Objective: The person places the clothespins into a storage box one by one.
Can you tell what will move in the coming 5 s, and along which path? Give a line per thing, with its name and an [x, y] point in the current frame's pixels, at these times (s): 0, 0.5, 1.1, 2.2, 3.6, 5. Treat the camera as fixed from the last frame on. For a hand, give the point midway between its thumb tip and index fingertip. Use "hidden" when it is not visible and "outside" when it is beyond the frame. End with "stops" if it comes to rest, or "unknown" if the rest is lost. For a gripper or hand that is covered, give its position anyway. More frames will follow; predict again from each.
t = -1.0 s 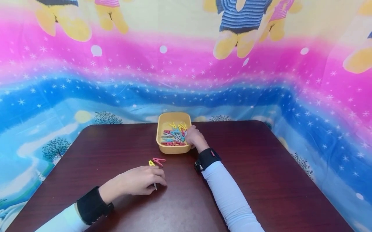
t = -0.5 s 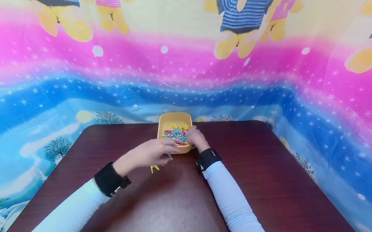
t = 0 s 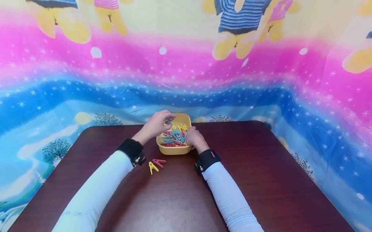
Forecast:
red clothespin: [159, 162] [159, 162] [159, 162] hidden hidden [167, 151]
left hand: [176, 122] [173, 126] [169, 126] [172, 157] [166, 171] [173, 154]

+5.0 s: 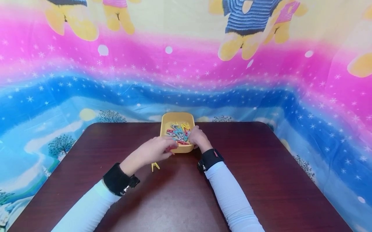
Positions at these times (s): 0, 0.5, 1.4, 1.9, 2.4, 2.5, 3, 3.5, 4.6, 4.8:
red clothespin: [170, 149] [173, 132] [173, 131] hidden hidden hidden hidden hidden hidden hidden
yellow clothespin: [155, 166] [155, 166] [155, 166] [155, 166] [155, 166] [155, 166] [155, 166] [155, 166] [160, 164] [165, 161]
left hand: [177, 153] [178, 136] [176, 135] [177, 134] [171, 133] [169, 134] [164, 156] [159, 169] [165, 169] [170, 166]

